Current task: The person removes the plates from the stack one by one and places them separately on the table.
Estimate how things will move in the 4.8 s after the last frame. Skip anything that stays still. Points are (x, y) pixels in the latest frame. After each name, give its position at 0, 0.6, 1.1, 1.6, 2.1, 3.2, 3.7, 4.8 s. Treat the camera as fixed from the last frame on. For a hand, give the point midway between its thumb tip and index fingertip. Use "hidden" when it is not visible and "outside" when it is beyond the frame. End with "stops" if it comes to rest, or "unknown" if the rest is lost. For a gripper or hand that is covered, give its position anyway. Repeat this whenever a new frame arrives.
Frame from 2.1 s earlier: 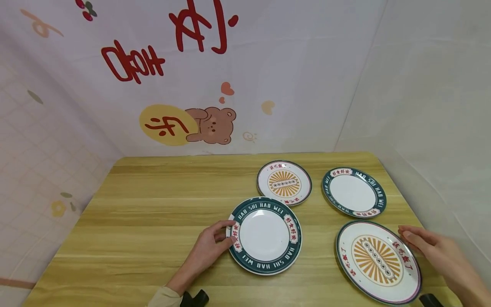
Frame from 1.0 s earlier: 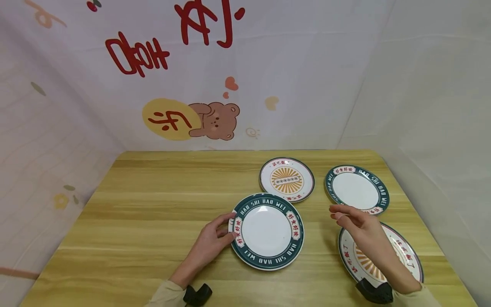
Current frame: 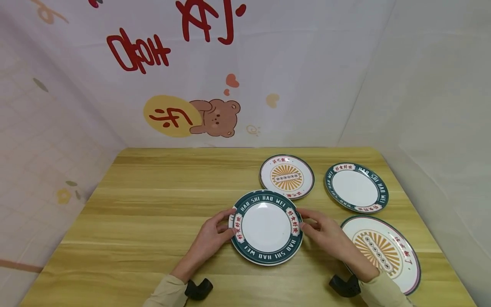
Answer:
teal-rimmed plate with white lettering: (267, 227) (267, 227) (267, 226) (265, 226) (263, 226) (258, 227) (253, 227) (243, 215)
left hand: (237, 220) (237, 222) (236, 220) (236, 219) (233, 219) (229, 221) (224, 221) (211, 216)

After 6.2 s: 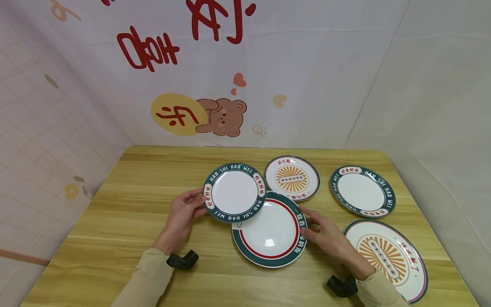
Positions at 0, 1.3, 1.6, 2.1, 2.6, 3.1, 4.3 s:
teal-rimmed plate with white lettering: (235, 193) (229, 178) stops
left hand: (204, 195) (200, 180) (201, 177) (202, 176) stops

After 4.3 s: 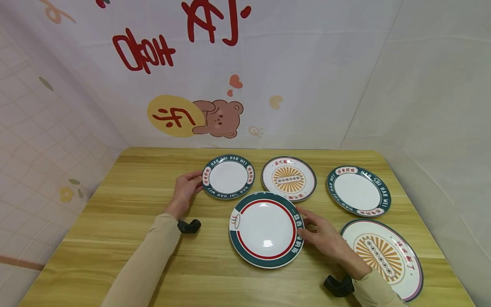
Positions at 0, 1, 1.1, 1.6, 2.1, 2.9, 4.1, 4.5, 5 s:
left hand: (201, 175) (209, 176) (211, 178) (223, 195) (229, 212) (233, 220) stops

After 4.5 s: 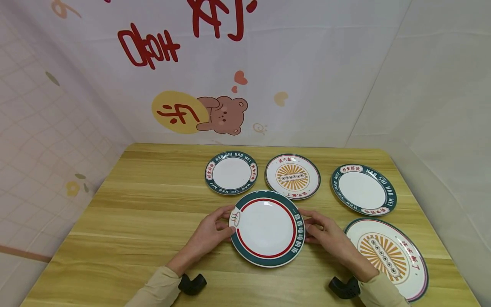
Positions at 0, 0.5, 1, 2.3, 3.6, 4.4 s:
teal-rimmed plate with red ring: (267, 229) (266, 229) (265, 228) (254, 218) (222, 206) (197, 195)
left hand: (236, 218) (235, 218) (232, 217) (220, 211) (184, 205) (162, 198)

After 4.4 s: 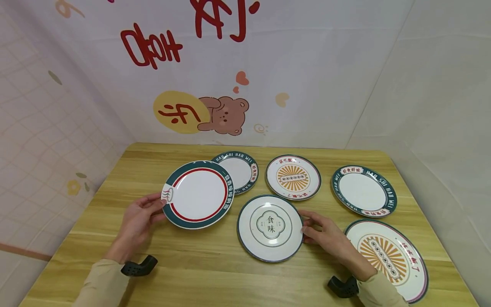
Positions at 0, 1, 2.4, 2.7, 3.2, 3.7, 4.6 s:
teal-rimmed plate with red ring: (198, 194) (175, 185) (169, 177) stops
left hand: (163, 197) (143, 191) (138, 184) (139, 184) (137, 182) (153, 181) (201, 202)

